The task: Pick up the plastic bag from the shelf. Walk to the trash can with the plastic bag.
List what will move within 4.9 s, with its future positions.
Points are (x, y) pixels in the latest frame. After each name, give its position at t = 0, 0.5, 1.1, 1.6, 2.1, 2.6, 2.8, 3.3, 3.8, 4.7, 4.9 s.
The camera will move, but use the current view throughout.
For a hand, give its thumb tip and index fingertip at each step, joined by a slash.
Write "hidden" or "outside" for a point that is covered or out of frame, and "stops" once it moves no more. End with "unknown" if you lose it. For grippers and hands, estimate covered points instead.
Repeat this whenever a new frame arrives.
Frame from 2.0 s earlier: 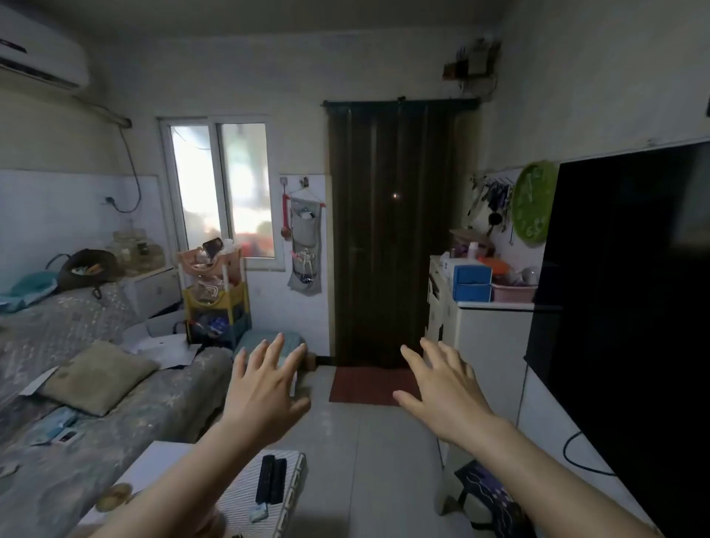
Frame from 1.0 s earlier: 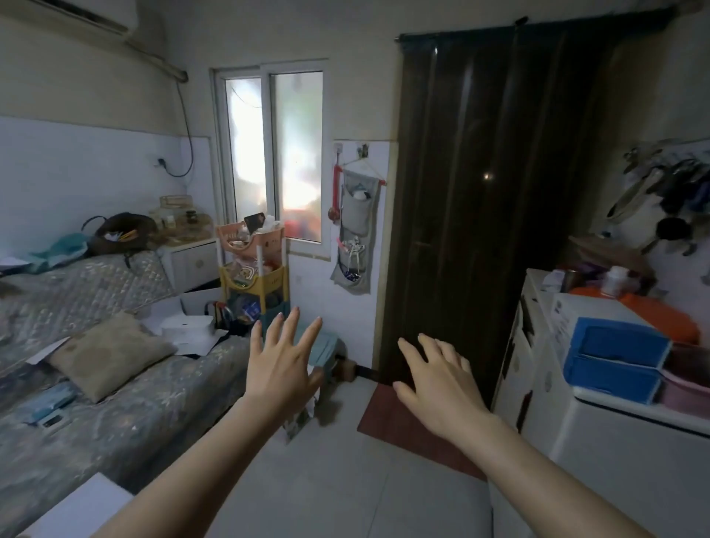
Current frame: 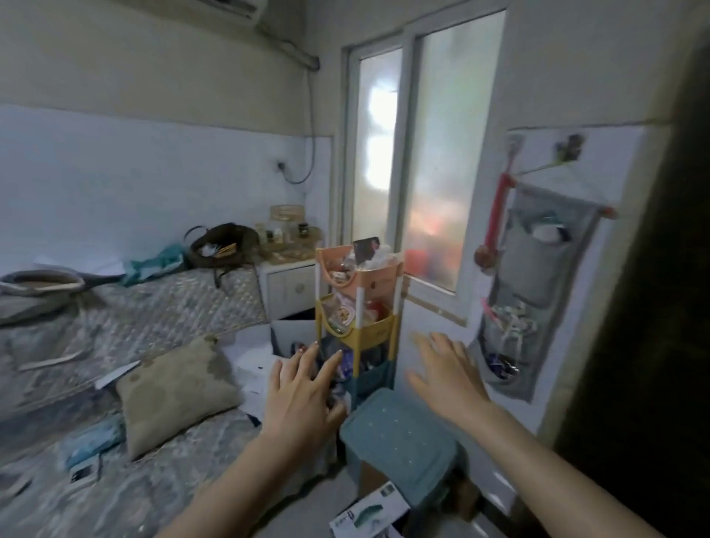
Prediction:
clear plastic bag: (380, 258) (380, 258) (380, 258) (372, 258) (372, 253) (387, 242) (411, 254) (456, 357) outside hidden hidden
left hand: (347, 391)/(340, 341) (300, 294)/(301, 271) (326, 260)/(327, 245) (362, 262)/(360, 251) (360, 256)/(358, 255) (372, 230)/(373, 231) (392, 244)/(397, 243) (418, 333)/(452, 333) outside unknown
right hand: (405, 363)/(414, 328) (351, 284)/(359, 268) (371, 255)/(378, 242) (376, 257)/(376, 246) (380, 240)/(381, 239) (403, 226)/(398, 223) (414, 242)/(413, 240) (433, 354)/(432, 351) outside unknown

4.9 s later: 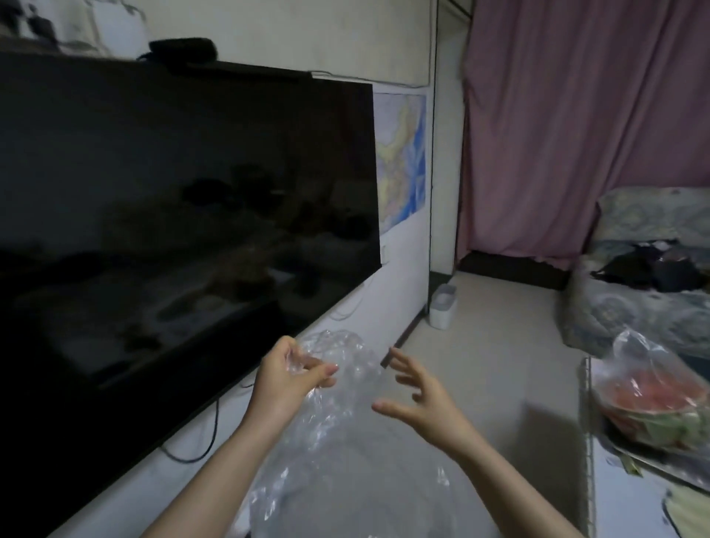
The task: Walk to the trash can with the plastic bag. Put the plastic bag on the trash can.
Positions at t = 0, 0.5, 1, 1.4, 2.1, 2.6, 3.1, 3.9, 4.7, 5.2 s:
clear plastic bag: (346, 449) (374, 300) (444, 242) (479, 222) (482, 191) (481, 190) (471, 186) (459, 172) (459, 178) (460, 179)
left hand: (334, 364)/(300, 362) (400, 278)/(387, 263) (427, 238)/(432, 247) (461, 217)/(464, 222) (466, 183)/(468, 185) (453, 186)/(455, 188) (446, 183)/(449, 185) (445, 176)/(435, 173) (451, 178)/(452, 178) (465, 174)/(452, 170)
right hand: (367, 404)/(385, 345) (397, 259)/(398, 256) (471, 215)/(466, 212) (512, 193)/(503, 189) (501, 177)/(505, 178) (504, 177)/(506, 176) (486, 176)/(485, 176) (455, 163)/(457, 161) stops

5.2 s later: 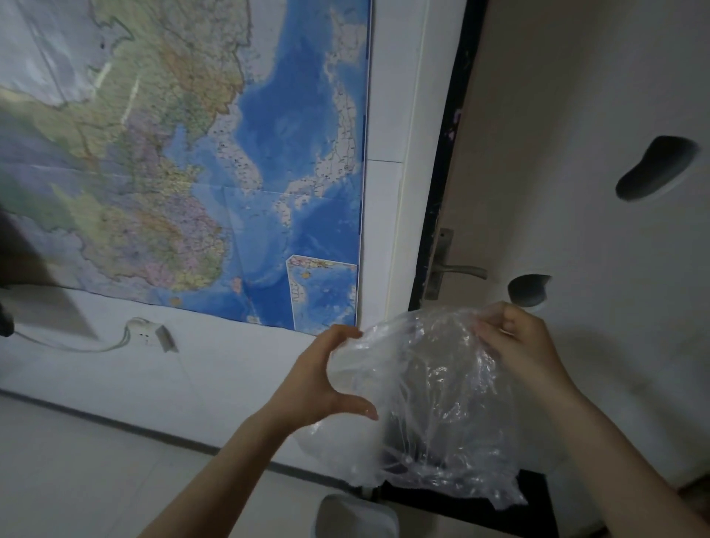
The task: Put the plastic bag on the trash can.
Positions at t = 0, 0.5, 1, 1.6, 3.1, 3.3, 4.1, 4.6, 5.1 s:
clear plastic bag: (422, 402) (408, 407) (394, 441) (404, 431) (403, 416) (406, 403) (379, 473) (361, 479) (340, 463)
left hand: (383, 406)/(364, 335) (332, 356)/(330, 357) (281, 338)/(278, 348) (413, 360)/(407, 328) (376, 344)/(371, 340) (360, 343)/(356, 343) (320, 411)/(318, 416) (326, 448)/(320, 450) (315, 439)/(318, 431)
right hand: (470, 321)/(473, 324) (473, 323)/(471, 329) (472, 350)/(479, 358) (404, 343)/(411, 337) (556, 455)/(592, 373) (506, 435)/(550, 393) (429, 442)/(436, 421) (395, 446)/(403, 434) (380, 453)/(385, 453)

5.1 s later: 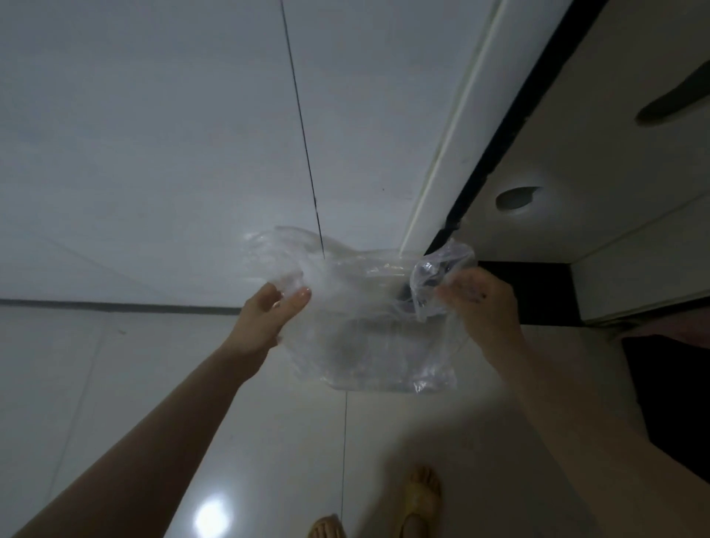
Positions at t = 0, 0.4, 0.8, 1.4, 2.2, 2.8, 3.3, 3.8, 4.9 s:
clear plastic bag: (366, 322) (380, 317) (381, 339) (388, 355) (386, 364) (384, 361) (373, 361) (372, 363) (363, 365)
left hand: (308, 293)/(311, 276) (353, 310)/(347, 292) (365, 338)/(363, 322) (367, 370)/(362, 352) (370, 373)/(368, 339) (366, 371)/(358, 343) (359, 375)/(361, 344) (350, 371)/(345, 346) (342, 365)/(343, 332)
right hand: (433, 290)/(443, 289) (432, 320)/(438, 315) (417, 331)/(419, 326) (431, 353)/(432, 354) (397, 368)/(412, 322) (406, 360)/(416, 333) (382, 367)/(385, 348) (393, 364)/(394, 355) (379, 377)/(375, 360)

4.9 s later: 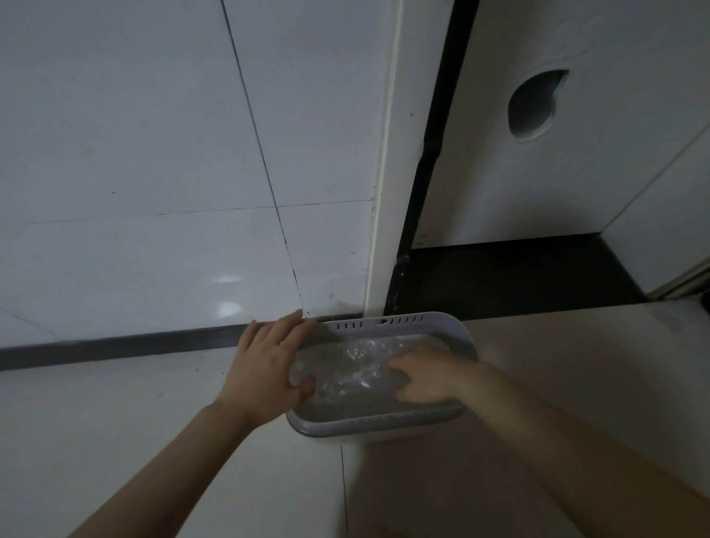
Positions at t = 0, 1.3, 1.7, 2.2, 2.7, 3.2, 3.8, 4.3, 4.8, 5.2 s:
clear plastic bag: (361, 372) (380, 374) (378, 371) (362, 362) (382, 365) (395, 355) (397, 360) (392, 367) (383, 360) (382, 371)
left hand: (320, 374)/(317, 313) (276, 337)/(276, 349) (294, 345)/(296, 327) (282, 319)/(275, 328) (296, 329)/(298, 339) (381, 304)/(387, 292) (425, 298)/(420, 305) (404, 298)/(406, 288) (417, 404)/(409, 396) (405, 443)/(399, 440)
right hand: (392, 391)/(380, 366) (498, 324)/(496, 319) (459, 308)/(436, 281) (375, 305)/(380, 308) (380, 308)/(393, 317) (437, 301)/(432, 281) (478, 314)/(477, 325) (489, 333)/(483, 329) (476, 396)/(479, 381) (474, 434)/(485, 430)

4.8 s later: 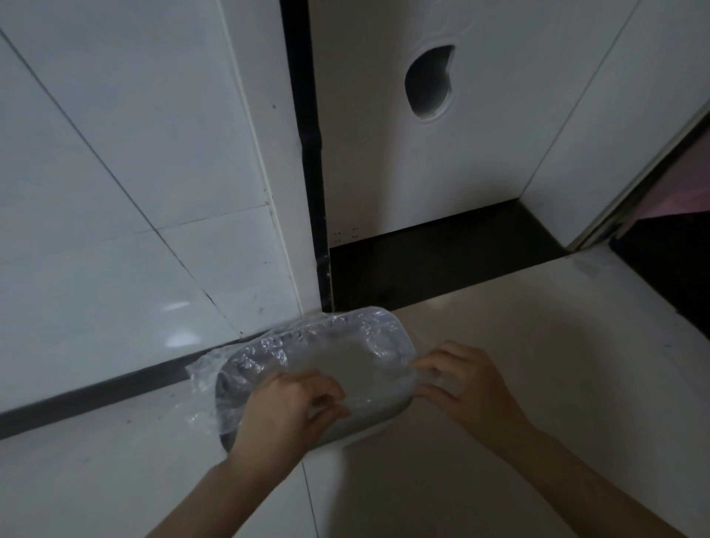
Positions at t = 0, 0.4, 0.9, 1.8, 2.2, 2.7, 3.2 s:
clear plastic bag: (311, 372) (315, 382) (299, 396) (296, 394) (318, 381) (305, 384) (313, 377)
left hand: (351, 410)/(343, 404) (343, 455)/(339, 452) (268, 478)/(247, 409) (164, 450)/(171, 471) (189, 472)/(184, 461) (289, 453)/(255, 340) (279, 454)/(245, 348)
right hand: (411, 386)/(412, 370) (419, 423)/(427, 416) (352, 444)/(358, 411) (271, 453)/(281, 458) (264, 488)/(261, 439) (375, 435)/(324, 312) (379, 422)/(363, 303)

